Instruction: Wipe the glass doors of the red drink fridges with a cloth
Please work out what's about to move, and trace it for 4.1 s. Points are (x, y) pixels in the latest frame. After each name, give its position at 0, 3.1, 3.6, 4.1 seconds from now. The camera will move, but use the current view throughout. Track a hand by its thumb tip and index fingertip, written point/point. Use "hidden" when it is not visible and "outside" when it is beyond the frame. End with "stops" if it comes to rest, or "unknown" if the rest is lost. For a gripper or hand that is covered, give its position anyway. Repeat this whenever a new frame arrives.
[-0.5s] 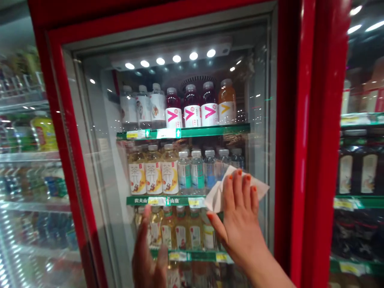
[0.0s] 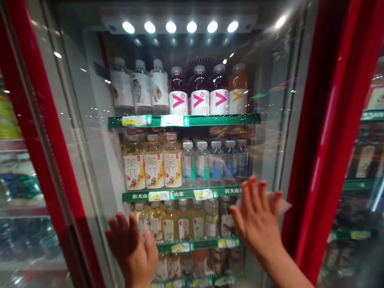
white wiping cloth: (264, 206) (217, 249) (242, 254) (245, 239)
right hand: (230, 206)/(239, 187) (198, 249)/(207, 236) (220, 256)/(233, 241) (221, 235)/(244, 223)

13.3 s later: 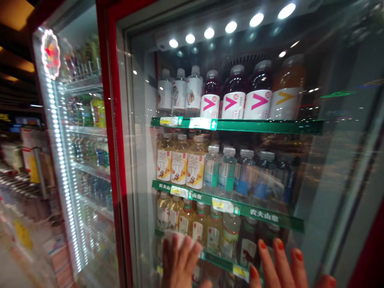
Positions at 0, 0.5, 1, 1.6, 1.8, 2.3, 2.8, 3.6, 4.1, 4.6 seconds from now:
white wiping cloth: (179, 246) (246, 242) (273, 238) outside (242, 270) (199, 276) (214, 273) (177, 213) (170, 173) (167, 116)
left hand: (201, 260)/(198, 239) outside/(273, 251) unknown

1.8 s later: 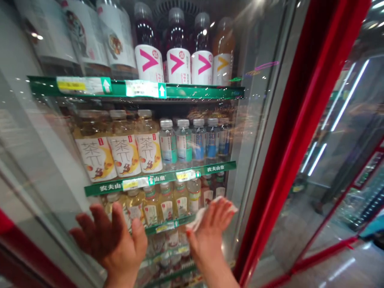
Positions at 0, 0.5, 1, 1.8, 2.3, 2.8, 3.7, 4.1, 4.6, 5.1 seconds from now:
white wiping cloth: (211, 215) (180, 245) (193, 232) (143, 209) (116, 165) (72, 58) outside (208, 109) (228, 184) (197, 200)
left hand: (137, 219)/(113, 206) (142, 220)/(112, 207) (130, 222)/(112, 214) (119, 225)/(98, 214) unknown
right hand: (183, 233)/(204, 210) (178, 270)/(189, 234) (177, 243)/(193, 216) (141, 224)/(133, 192) (123, 175)/(78, 157) (82, 122)/(21, 72) (20, 92)/outside (182, 151)/(191, 113) (206, 196)/(226, 180) (179, 215)/(192, 198)

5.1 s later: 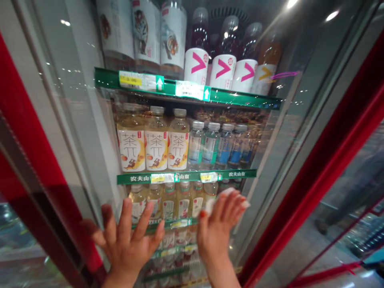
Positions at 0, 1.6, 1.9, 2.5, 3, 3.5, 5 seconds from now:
white wiping cloth: (227, 202) (250, 220) (189, 229) (223, 246) (242, 238) (260, 201) (195, 214)
right hand: (206, 214)/(224, 200) (227, 221)/(252, 214) (175, 239)/(181, 224) (207, 247)/(224, 240) (219, 234)/(242, 227) (234, 211)/(256, 198) (194, 219)/(188, 206)

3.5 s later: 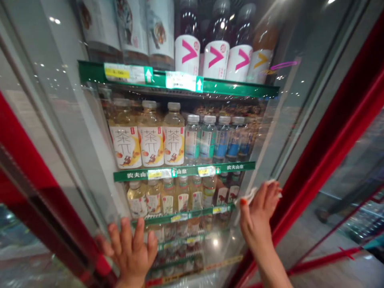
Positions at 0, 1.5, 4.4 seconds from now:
white wiping cloth: (258, 194) (192, 211) (194, 207)
left hand: (150, 230)/(140, 225) (149, 233)/(139, 227) (198, 250)/(211, 194)
right hand: (233, 206)/(253, 192) (191, 216)/(184, 204) unknown

